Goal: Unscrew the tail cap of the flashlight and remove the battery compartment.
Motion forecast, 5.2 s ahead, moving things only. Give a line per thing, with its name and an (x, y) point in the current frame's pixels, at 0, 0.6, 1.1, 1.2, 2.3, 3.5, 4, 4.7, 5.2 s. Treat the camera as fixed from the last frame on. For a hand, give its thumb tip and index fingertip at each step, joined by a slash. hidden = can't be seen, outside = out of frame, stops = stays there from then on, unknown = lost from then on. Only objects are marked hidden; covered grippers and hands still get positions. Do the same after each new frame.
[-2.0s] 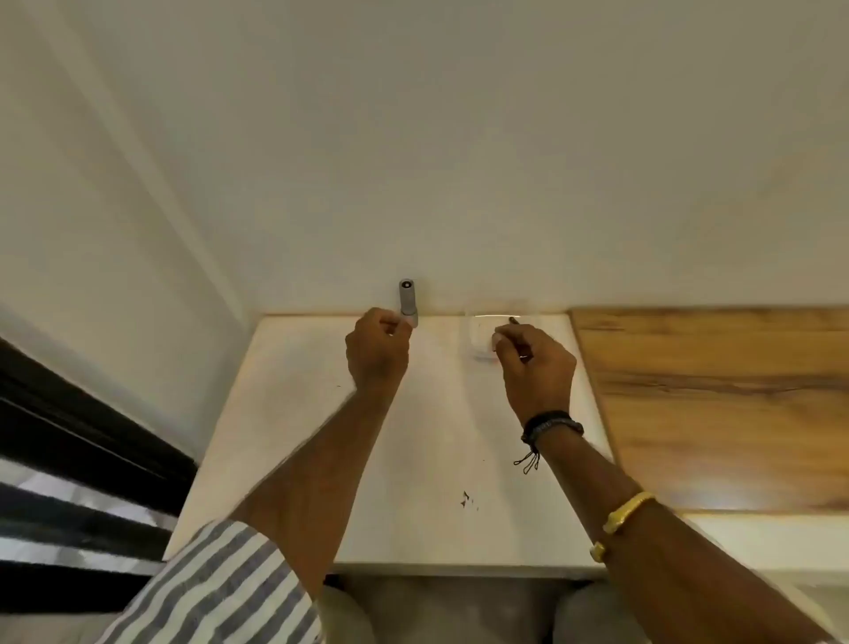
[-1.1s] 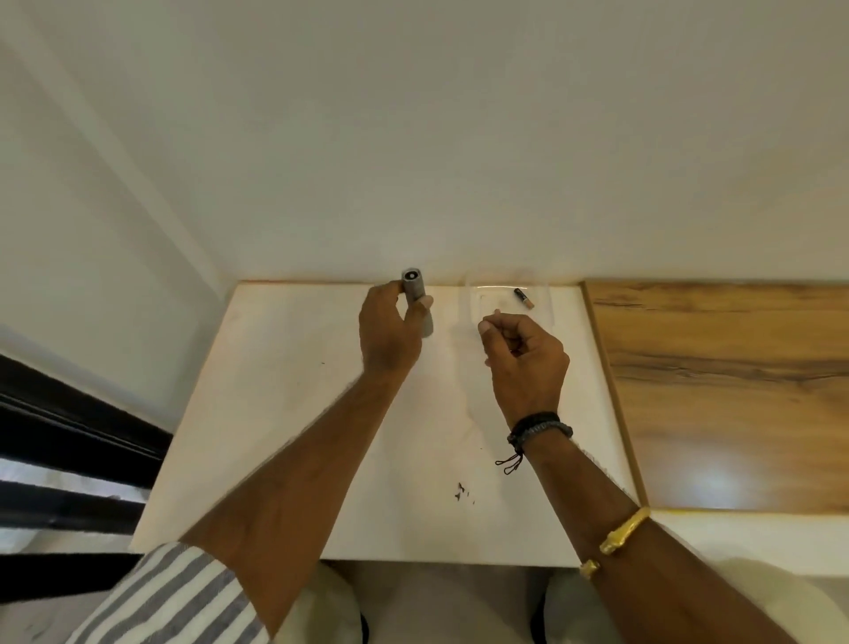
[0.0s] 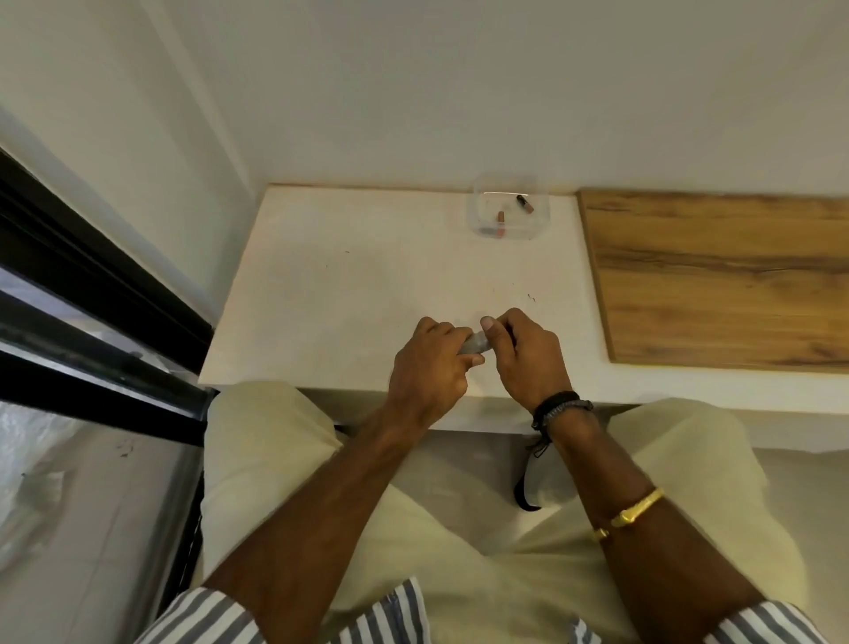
gray flashlight tail cap: (488, 339) (486, 340) (483, 342) (482, 339) (484, 349) (487, 350) (490, 349) (511, 332) (530, 314)
right hand: (488, 318)/(493, 337) (515, 320)/(516, 365) (486, 325)/(487, 341) (484, 335)/(480, 329) (488, 345)/(485, 343) (482, 347)/(485, 327) (480, 363)/(482, 321) (506, 340)/(507, 315) (528, 312)/(531, 308)

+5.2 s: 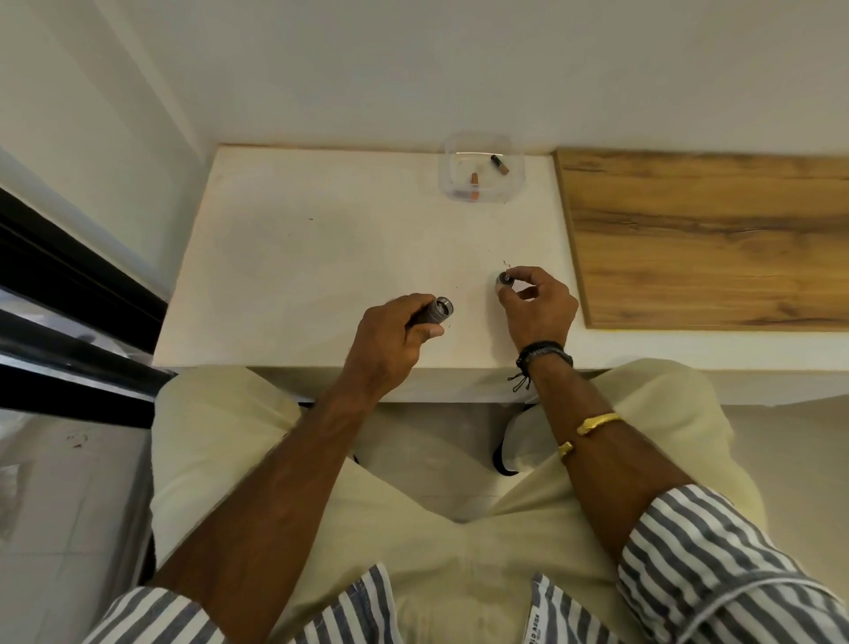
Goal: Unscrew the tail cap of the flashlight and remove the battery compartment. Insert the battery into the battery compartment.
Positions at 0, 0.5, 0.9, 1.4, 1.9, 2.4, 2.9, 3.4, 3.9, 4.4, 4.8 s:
gray flashlight body: (431, 313) (434, 313) (446, 312) (415, 281) (392, 273) stops
black battery holder: hidden hidden (467, 321) (476, 299) (471, 296) (465, 294) (448, 299) (444, 317) (449, 323) (446, 314) (452, 310)
left hand: (436, 324)/(435, 302) (436, 324)/(436, 304) (433, 304)/(447, 289) (407, 290)/(416, 276) (396, 280)/(395, 263) (392, 286)/(378, 254) (441, 302)/(436, 278) (443, 319)/(442, 297) (445, 323)/(452, 306) (448, 318)/(448, 295) (435, 307)/(446, 294)
right hand: (503, 279)/(506, 274) (506, 280)/(520, 266) (470, 309)/(454, 310) (485, 299)/(481, 296) (480, 311)/(477, 294) (474, 311)/(475, 292) (460, 315)/(461, 296) (460, 312)/(455, 312) (457, 319)/(457, 321) (464, 314)/(461, 311) (514, 299)/(523, 288)

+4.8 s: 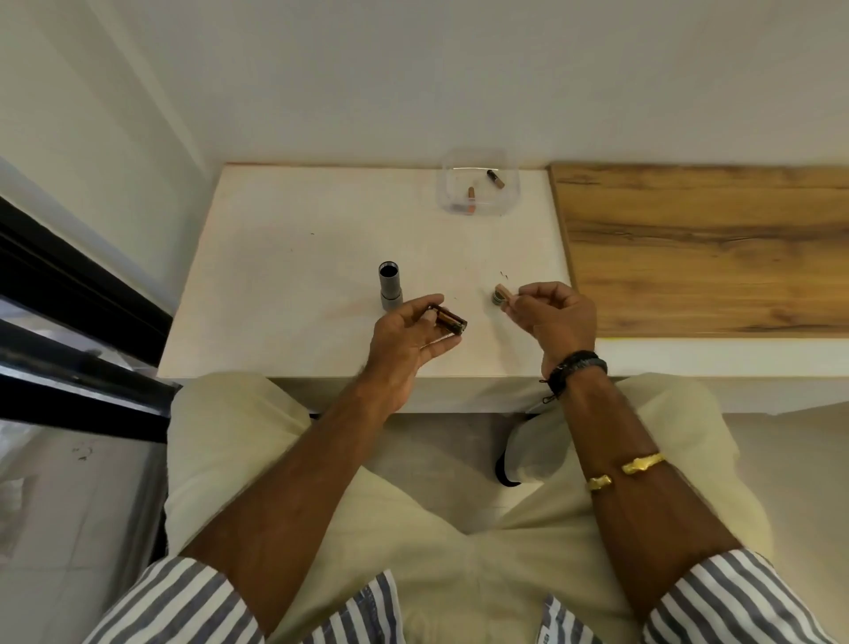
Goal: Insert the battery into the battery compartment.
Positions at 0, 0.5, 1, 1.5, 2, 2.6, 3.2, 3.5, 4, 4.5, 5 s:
black battery holder: (450, 320) (458, 328) (454, 327) (454, 331) (456, 329) (457, 330) (440, 326) (441, 331) (448, 326) (442, 330) (440, 335)
copper-colored battery: hidden (459, 325) (455, 325) (459, 332) (461, 332) (462, 333) (490, 298) (528, 292) (517, 294) stops
left hand: (433, 317)/(443, 304) (449, 323)/(461, 305) (443, 325)/(453, 305) (449, 330)/(450, 306) (449, 331)/(454, 305) (450, 329)/(454, 307) (431, 323)/(433, 308) (435, 324)/(437, 309) (439, 320)/(450, 303) (434, 320)/(442, 311) (434, 324)/(439, 318)
right hand: (510, 308)/(519, 297) (519, 298)/(523, 292) (515, 296)/(516, 291) (460, 330)/(459, 323) (463, 330)/(459, 322) (466, 334)/(464, 325) (498, 306)/(501, 297) (533, 302)/(537, 295) (520, 302)/(523, 297) (457, 333)/(451, 323) (454, 342)/(446, 331)

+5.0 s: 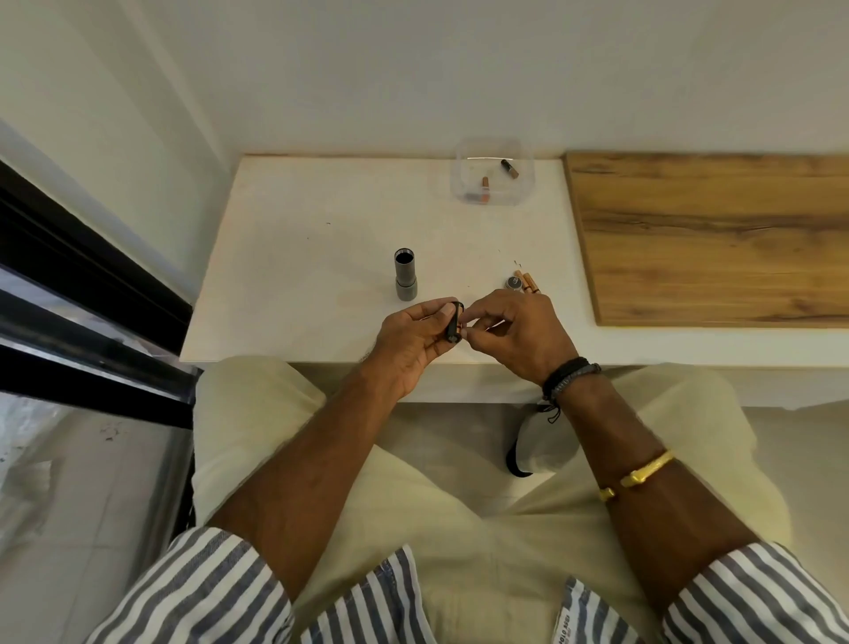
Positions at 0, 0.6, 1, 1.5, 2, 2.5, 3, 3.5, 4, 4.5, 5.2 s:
black battery holder: (455, 321) (454, 327) (453, 319) (459, 308) (461, 303) (463, 292) (469, 294) (467, 290) (465, 299) (464, 318) (466, 321)
copper-colored battery: (460, 320) (461, 322) (460, 314) (543, 276) stops
copper-colored battery: (484, 183) (484, 183) (484, 183) (484, 183) (484, 183) (484, 183) (488, 172) (492, 161) (500, 270) (502, 300) (473, 316)
left hand: (448, 310)/(454, 305) (451, 313)/(454, 310) (446, 309)/(450, 303) (449, 302)/(459, 294) (450, 298)/(460, 289) (453, 286)/(462, 276) (456, 288)/(466, 277) (454, 285)/(463, 273) (454, 293)/(463, 284) (453, 309)/(464, 300) (454, 310)/(462, 306)
right hand: (468, 328)/(461, 317) (473, 333)/(454, 320) (472, 326)/(461, 318) (546, 280)/(549, 274) (541, 284)/(545, 283) (515, 221)/(510, 214) (488, 179)/(503, 166) (488, 163)/(492, 155) (502, 260)/(504, 253) (509, 300)/(499, 293) (481, 313)/(482, 303)

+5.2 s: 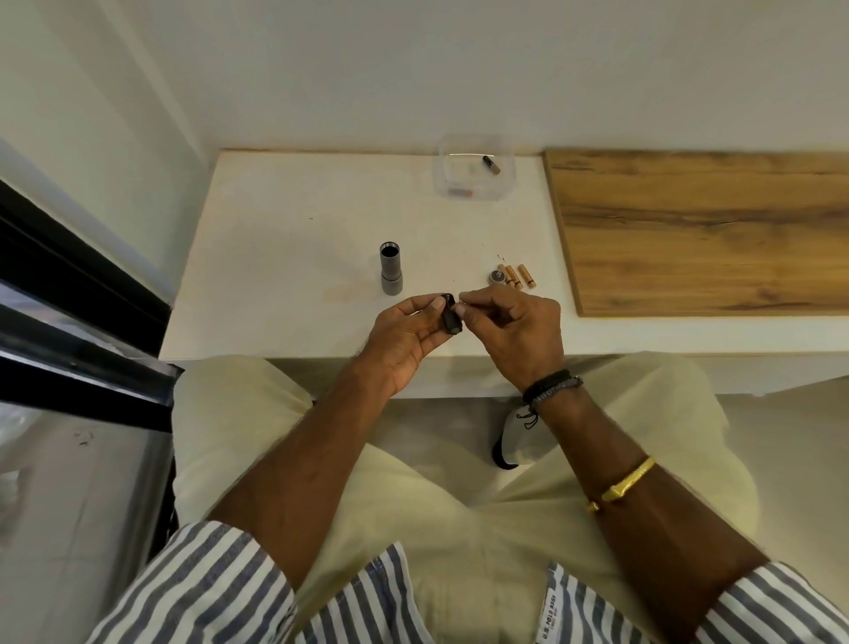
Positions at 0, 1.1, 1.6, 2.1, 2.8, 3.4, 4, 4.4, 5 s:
black battery holder: (451, 313) (453, 306) (444, 283) (447, 280) (445, 279) (445, 295) (451, 301) (448, 303) (445, 289)
copper-colored battery: (458, 308) (452, 301) (442, 288) (445, 286) hidden hidden hidden hidden hidden
silver and orange battery: (460, 191) (460, 191) (460, 191) (460, 189) (468, 223) (467, 285) (460, 303) (454, 304) (442, 286)
left hand: (439, 303)/(447, 299) (444, 298)/(450, 290) (437, 278)/(438, 268) (439, 273)/(443, 265) (438, 275)/(441, 261) (439, 293)/(445, 285) (448, 300)/(443, 295) (444, 302)/(441, 296) (442, 286)/(444, 279)
right hand: (466, 304)/(466, 295) (464, 306)/(467, 298) (478, 176)/(480, 171) (460, 173)/(460, 175) (469, 217)/(463, 205) (479, 291)/(476, 275) (469, 289)/(469, 281) (464, 297)/(460, 281) (483, 246)/(477, 240)

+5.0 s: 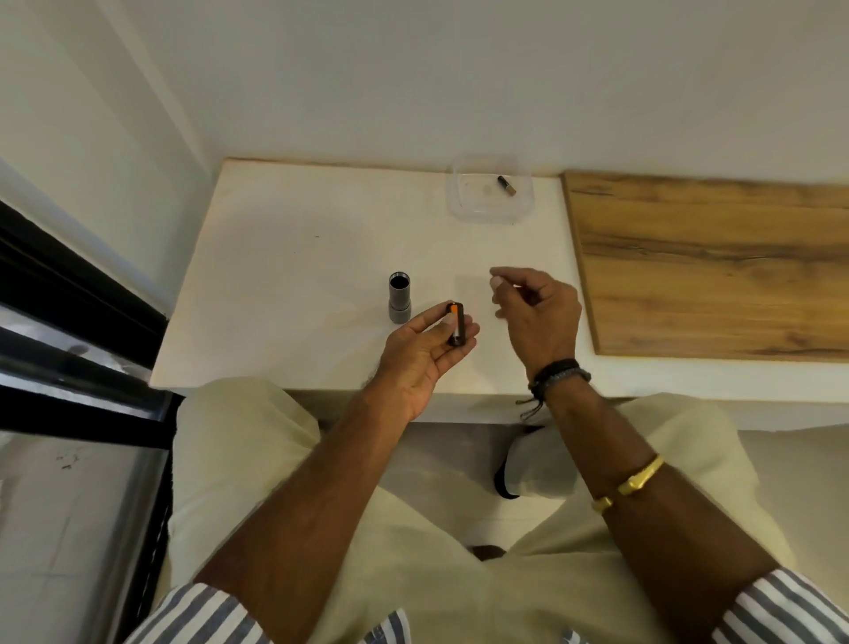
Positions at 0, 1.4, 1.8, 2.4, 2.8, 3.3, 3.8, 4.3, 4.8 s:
black battery holder: (456, 324) (458, 314) (458, 318) (459, 342) (462, 344) (469, 351) (466, 354) (468, 352) (482, 340)
silver and orange battery: (454, 320) (453, 310) (450, 314) hidden hidden hidden hidden (463, 344) (480, 338)
black and copper battery: (507, 186) (491, 167) (492, 257) (488, 322) (482, 343) (481, 354) (472, 356) (473, 354) hidden
left hand: (453, 322)/(456, 312) (457, 307)/(457, 297) (452, 315)/(457, 305) (452, 343)/(461, 329) (456, 344)/(464, 331) (462, 354)/(468, 335) (461, 353)/(466, 337) (460, 351)/(458, 330) (436, 321)/(420, 324)
right hand: (500, 282)/(494, 274) (499, 180)/(496, 154) (489, 269)/(495, 243) (490, 330)/(492, 301) (494, 342)/(489, 326) (486, 345)/(490, 333) (479, 346)/(474, 331) (477, 347)/(476, 330) (489, 332)/(492, 325)

